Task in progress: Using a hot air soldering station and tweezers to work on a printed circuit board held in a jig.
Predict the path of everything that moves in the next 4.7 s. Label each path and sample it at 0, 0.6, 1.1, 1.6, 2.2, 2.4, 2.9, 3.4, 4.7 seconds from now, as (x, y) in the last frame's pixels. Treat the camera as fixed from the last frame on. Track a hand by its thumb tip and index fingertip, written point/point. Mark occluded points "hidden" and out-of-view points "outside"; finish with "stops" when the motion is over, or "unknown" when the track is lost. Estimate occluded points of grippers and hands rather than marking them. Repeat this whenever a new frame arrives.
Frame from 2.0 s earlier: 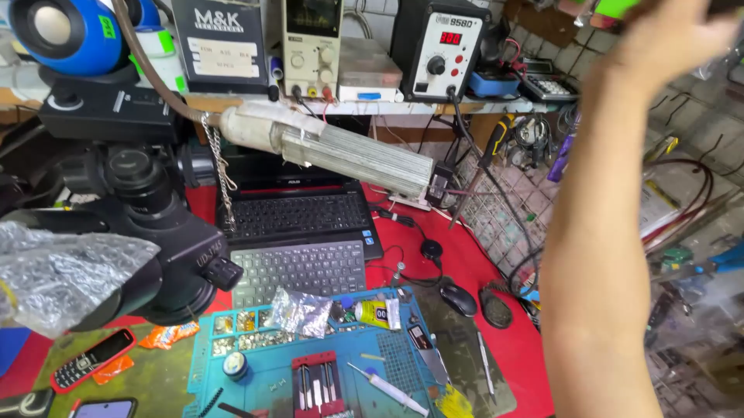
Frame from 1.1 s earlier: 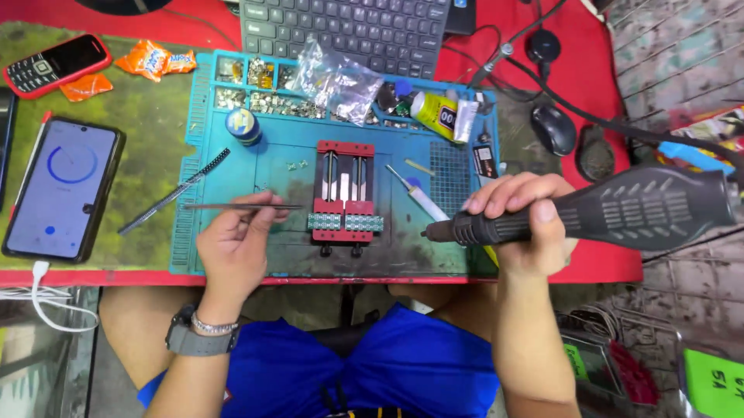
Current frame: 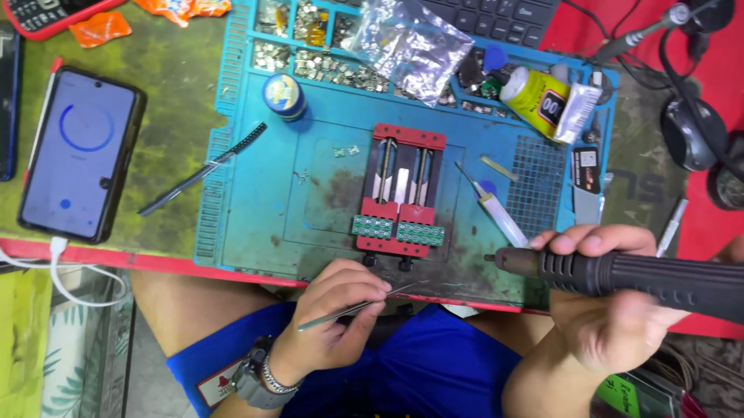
black hot air gun: (657, 279) (642, 265) (623, 236) (614, 242) (602, 244) stops
metal tweezers: (352, 308) (362, 222) (374, 229) (377, 229) stops
left hand: (377, 304)/(382, 298) (392, 229)/(397, 217) (401, 236)/(403, 225) stops
right hand: (631, 297)/(735, 250) (556, 274)/(672, 233) (558, 241)/(659, 195) (548, 250)/(648, 206) (533, 252)/(625, 207) (533, 251)/(625, 206) (545, 250)/(642, 206) (545, 249)/(642, 205) (538, 249)/(632, 205)

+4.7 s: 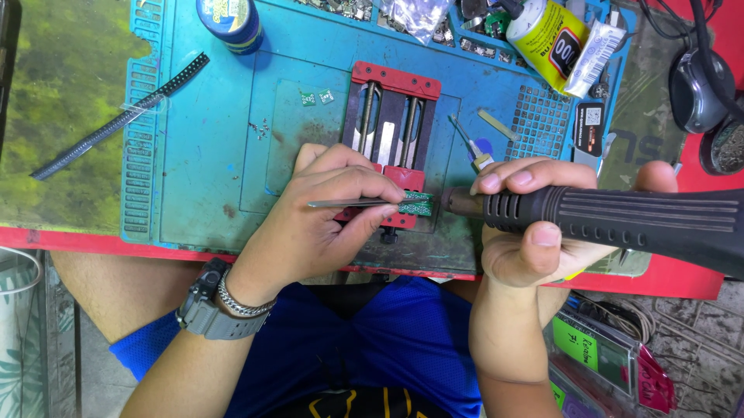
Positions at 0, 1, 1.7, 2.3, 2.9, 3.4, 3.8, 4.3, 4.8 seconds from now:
right hand: (549, 226)/(659, 175) (553, 225)/(662, 177) (554, 226)/(663, 178) (552, 231)/(662, 184) (556, 229)/(664, 184) (558, 229)/(670, 184) stops

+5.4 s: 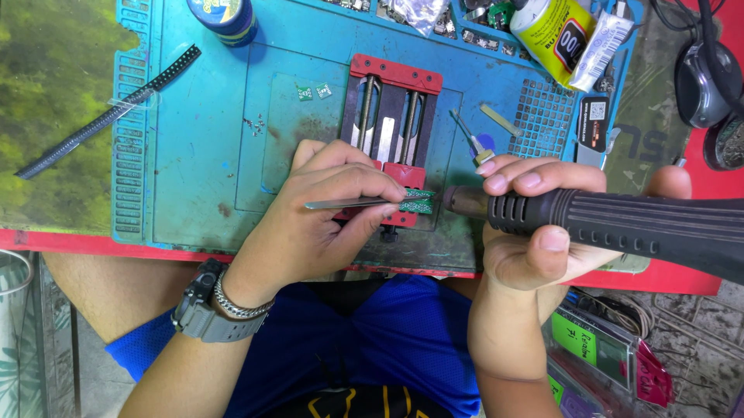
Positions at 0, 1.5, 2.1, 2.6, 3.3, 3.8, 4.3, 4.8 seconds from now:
black hot air gun: (631, 224) (621, 229) (621, 230) (622, 231) (621, 232) (621, 232) (608, 232) (588, 241)
right hand: (557, 228)/(670, 178) (547, 236)/(659, 182) (549, 235)/(662, 183) (550, 234)/(666, 184) (550, 236)/(663, 187) (551, 236)/(666, 187) (545, 236)/(546, 189) (525, 249)/(522, 207)

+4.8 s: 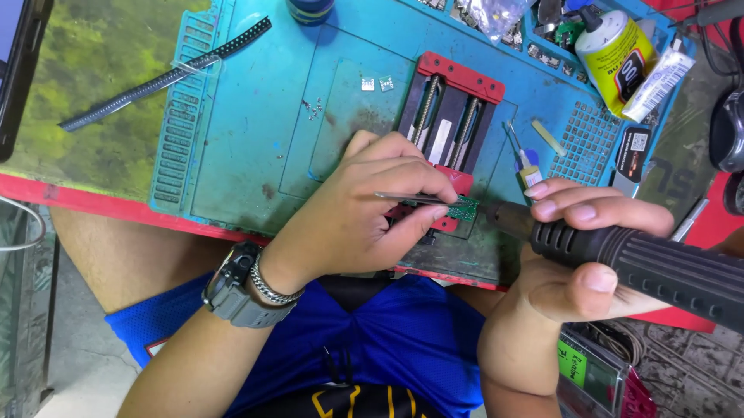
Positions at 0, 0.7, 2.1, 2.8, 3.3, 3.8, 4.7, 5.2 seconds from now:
black hot air gun: (665, 269) (654, 278) (689, 293) (695, 299) (684, 315) (663, 307) (653, 303) (656, 303)
metal tweezers: (421, 199) (420, 201) (420, 208) (425, 218) (417, 244) (426, 238) (429, 251) (431, 250)
left hand: (442, 211)/(450, 201) (439, 211)/(448, 204) (450, 215)/(457, 207) (456, 221)/(461, 212) (458, 233)/(450, 234) (450, 228)/(455, 229) (449, 236)/(453, 241) (450, 237)/(454, 239)
right hand: (602, 270)/(588, 228) (578, 271)/(611, 217) (583, 275)/(731, 253) (606, 278)/(730, 257) (599, 297)/(729, 285) (588, 296)/(725, 282) (587, 294)/(591, 250) (589, 292)/(580, 249)

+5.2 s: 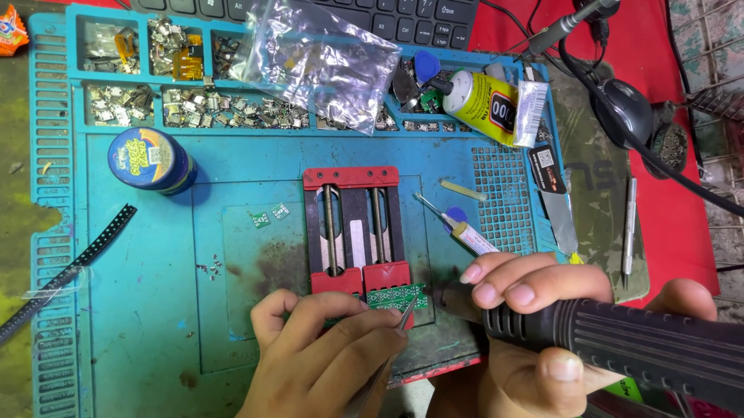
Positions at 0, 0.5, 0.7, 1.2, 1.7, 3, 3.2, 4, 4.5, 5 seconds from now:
black hot air gun: (637, 341) (637, 324) (635, 315) stops
metal tweezers: (381, 362) (386, 353) (389, 352) (391, 351) stops
left hand: (396, 336)/(401, 337) (399, 328)/(407, 329) (402, 325)/(406, 331) (402, 325)/(407, 331) (399, 324)/(408, 330) (396, 331)/(410, 326) stops
right hand: (561, 356)/(532, 299) (560, 341)/(694, 274) (571, 330)/(681, 263) (572, 325)/(677, 256) (579, 325)/(675, 255) (575, 331)/(690, 261) (576, 329)/(690, 260) (576, 331)/(692, 265) stops

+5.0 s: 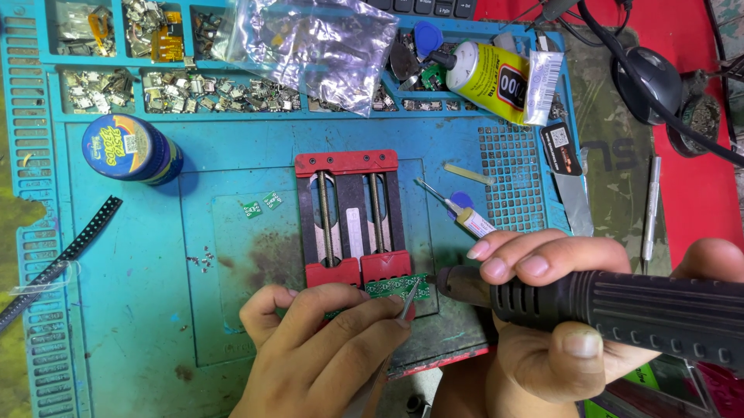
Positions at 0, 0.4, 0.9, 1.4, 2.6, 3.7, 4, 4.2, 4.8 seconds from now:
black hot air gun: (651, 311) (651, 311) (651, 312) (651, 313) (650, 314) (651, 313) (651, 309) (651, 307) (654, 288)
right hand: (581, 334)/(719, 258) (584, 330)/(717, 258) (588, 331)/(722, 260) (585, 334)/(708, 255) (585, 333)/(712, 258) (588, 334)/(720, 259) (583, 325)/(709, 250) (582, 323)/(714, 243) (587, 306)/(694, 221)

